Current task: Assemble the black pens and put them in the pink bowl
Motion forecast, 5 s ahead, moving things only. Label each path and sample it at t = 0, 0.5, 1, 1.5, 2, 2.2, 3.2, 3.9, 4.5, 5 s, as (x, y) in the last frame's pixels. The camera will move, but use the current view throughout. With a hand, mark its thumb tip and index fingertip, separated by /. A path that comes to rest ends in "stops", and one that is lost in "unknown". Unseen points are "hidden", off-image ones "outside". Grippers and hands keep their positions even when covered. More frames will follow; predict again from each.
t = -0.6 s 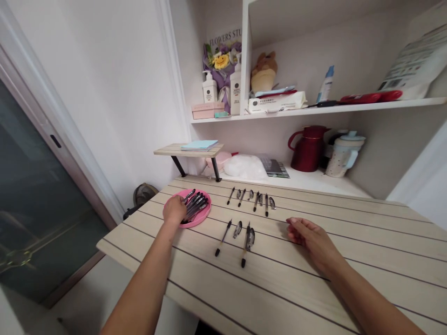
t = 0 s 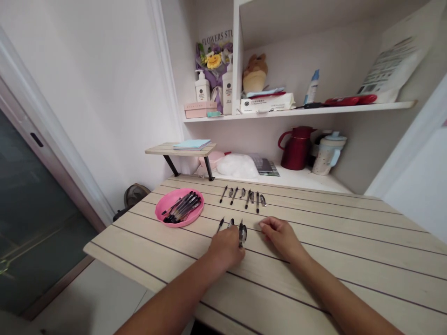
black pen: (241, 234) (233, 225) (268, 223) (272, 227) (275, 229) (274, 230) (274, 230) (271, 229) (234, 200) (260, 219)
clear pen cap with black clip: (244, 233) (244, 233) (244, 233) (244, 233) (244, 233) (244, 233) (244, 233) (244, 233) (247, 233) (285, 205)
small silver pen tip: hidden hidden (288, 212) (290, 218) (290, 217) (289, 218) (287, 218) (286, 217) (237, 186) (273, 208)
left hand: (241, 249)/(240, 239) (232, 240)/(235, 233) (261, 232)/(264, 237) (264, 236)/(265, 243) (269, 240)/(272, 242) (271, 241)/(270, 244) (269, 240)/(269, 243) (265, 239)/(267, 244) (238, 209)/(235, 211) (257, 226)/(256, 232)
right hand: (261, 226)/(261, 229) (251, 248)/(246, 250) (292, 212)/(290, 213) (294, 218)/(291, 216) (289, 219)/(286, 218) (292, 216)/(288, 220) (288, 216)/(285, 217) (289, 216)/(283, 215) (248, 226)/(252, 225) (286, 203)/(284, 201)

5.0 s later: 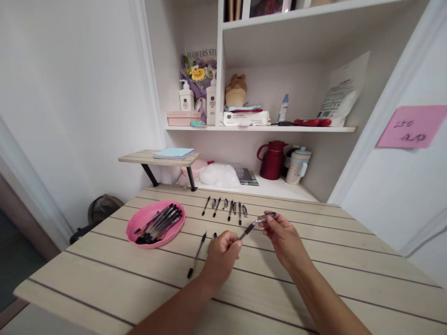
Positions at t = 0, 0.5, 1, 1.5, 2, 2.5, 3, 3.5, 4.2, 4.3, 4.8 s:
black pen: (243, 235) (246, 237) (246, 239) (244, 239) (207, 213) (158, 214) (139, 226) stops
black pen: (198, 255) (198, 255) (198, 255) (198, 255) (198, 255) (198, 255) (199, 246) (201, 239) (236, 241) (238, 242) (237, 244)
clear pen cap with black clip: (266, 217) (275, 216) (258, 227) (255, 230) (219, 203) hidden hidden hidden hidden hidden hidden
left hand: (240, 243)/(239, 249) (242, 246)/(241, 252) (242, 248)/(242, 252) (240, 248)/(245, 244) (205, 221)/(207, 214) (163, 218)/(160, 215) (196, 256)/(199, 250) (203, 238)/(202, 235) (232, 247)/(233, 244) (233, 248)/(234, 245) (233, 250)/(235, 247)
right hand: (267, 217)/(265, 214) (275, 217)/(273, 212) (257, 228)/(255, 222) (253, 231)/(252, 230) (258, 228)/(253, 230) (254, 231)/(251, 236) (229, 253)/(223, 250) (214, 247)/(212, 250) (257, 227)/(254, 225) (257, 228)/(255, 223) (256, 230)/(254, 222)

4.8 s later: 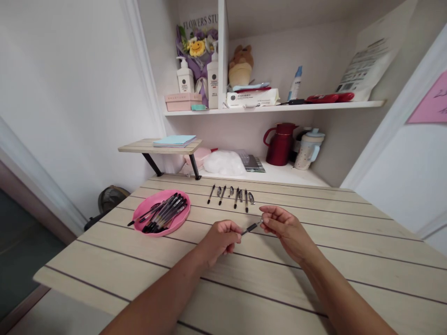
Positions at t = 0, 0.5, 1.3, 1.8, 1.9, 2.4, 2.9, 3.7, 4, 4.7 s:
black pen: (244, 233) (245, 231) (246, 231) (247, 229) (246, 230) (246, 230) (246, 229) (215, 205) (223, 215) (238, 223)
clear pen cap with black clip: hidden hidden hidden hidden hidden hidden hidden (225, 228) (236, 214) (252, 207)
small silver pen tip: (261, 221) (259, 222) (259, 219) (260, 217) (260, 218) (259, 218) (259, 217) (219, 188) (233, 201) hidden
left hand: (240, 239)/(242, 235) (244, 238)/(244, 235) (247, 237)/(244, 233) (248, 237)/(244, 234) (247, 237)/(244, 233) (246, 237)/(243, 233) (246, 237)/(243, 233) (218, 212)/(216, 209) (226, 220)/(225, 218) (236, 231)/(237, 228)
right hand: (264, 218)/(262, 210) (260, 220)/(259, 210) (261, 217)/(258, 219) (260, 219)/(258, 218) (260, 218)/(257, 217) (259, 219)/(260, 218) (259, 218)/(256, 216) (226, 226)/(230, 224) (235, 217)/(238, 220) (253, 206)/(254, 203)

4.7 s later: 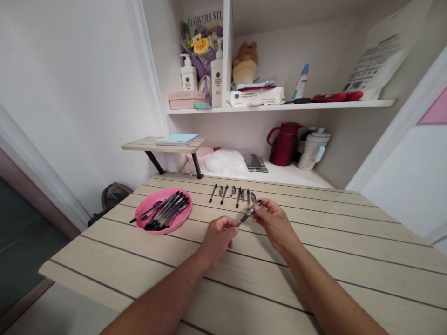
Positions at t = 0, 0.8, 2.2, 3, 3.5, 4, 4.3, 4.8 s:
black pen: (240, 222) (237, 222) (157, 201) (153, 205) stops
black pen: (248, 198) (248, 198) (248, 198) (248, 198) (249, 195) (223, 212) (225, 206) (243, 215)
clear pen cap with black clip: (254, 207) (246, 214) hidden hidden hidden hidden hidden hidden
left hand: (238, 231)/(238, 228) (235, 230)/(236, 231) (150, 211)/(152, 202) (201, 206)/(205, 200) (236, 216)/(236, 216) (229, 210)/(231, 215) (231, 213)/(234, 218) (243, 227)/(246, 233)
right hand: (255, 206)/(256, 202) (243, 214)/(244, 211) (245, 219)/(245, 224) (243, 220)/(244, 226) (251, 204)/(253, 213) (256, 208)/(255, 211) (257, 206)/(255, 206) (263, 206)/(261, 209)

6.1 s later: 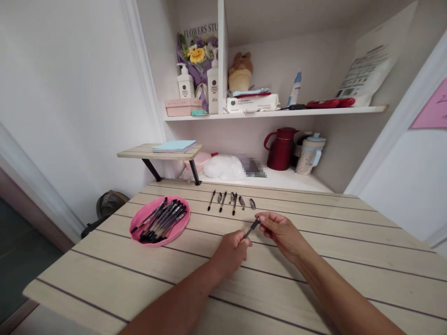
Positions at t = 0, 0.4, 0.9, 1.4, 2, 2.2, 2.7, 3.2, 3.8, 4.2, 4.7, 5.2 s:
black pen: (248, 233) (248, 233) (249, 233) (249, 233) (248, 234) (246, 231) (241, 225) (245, 230) (245, 230) (244, 230) (211, 206) (160, 206)
clear pen cap with black clip: (252, 204) (252, 204) (252, 204) (252, 204) (252, 204) (252, 204) (253, 204) (268, 206) (253, 217) (251, 218) (222, 196) hidden
small silver pen tip: (259, 219) (259, 219) (260, 218) (260, 219) (258, 222) (257, 215) (249, 210) (254, 215) hidden hidden hidden hidden
left hand: (248, 243)/(251, 250) (249, 244)/(252, 250) (248, 243)/(252, 250) (248, 244)/(251, 251) (249, 245)/(251, 252) (246, 241)/(250, 247) (241, 238)/(246, 242) (245, 241)/(250, 246) (245, 241)/(250, 247) (244, 241)/(249, 247) (207, 214)/(209, 213) (165, 213)/(166, 212)
right hand: (259, 217)/(257, 219) (259, 217)/(257, 220) (261, 216)/(257, 216) (261, 216)/(259, 219) (258, 219)/(259, 225) (266, 205)/(262, 210) (252, 205)/(254, 206) (266, 205)/(269, 202) (252, 212)/(255, 211) (249, 215)/(251, 213) (254, 220)/(254, 225) (253, 223)/(253, 227)

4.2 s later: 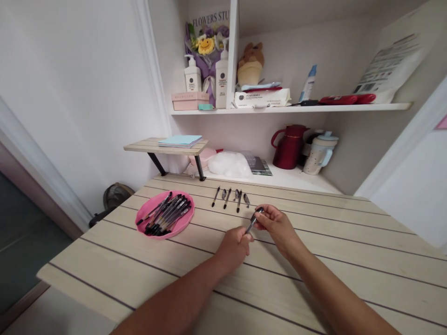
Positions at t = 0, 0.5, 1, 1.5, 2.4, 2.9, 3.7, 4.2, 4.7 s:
black pen: (249, 228) (217, 202) (166, 200) hidden hidden hidden hidden hidden hidden
black pen: (239, 201) (239, 201) (239, 201) (239, 201) (224, 219) (232, 215) (245, 226) (249, 228) (250, 230)
clear pen cap with black clip: (256, 216) (226, 194) hidden hidden hidden hidden hidden hidden hidden
left hand: (248, 238)/(253, 245) (212, 210)/(214, 209) (170, 207)/(170, 206) (240, 235)/(244, 234) (226, 214)/(227, 219) (229, 218)/(233, 224) (240, 233)/(245, 239) (244, 236)/(247, 243) (244, 237)/(248, 244)
right hand: (255, 213)/(257, 212) (259, 219)/(258, 223) (258, 221)/(257, 225) (251, 205)/(250, 208) (235, 223)/(236, 234) (253, 210)/(251, 205) (263, 216)/(260, 215) (265, 212)/(264, 212) (259, 216)/(262, 221)

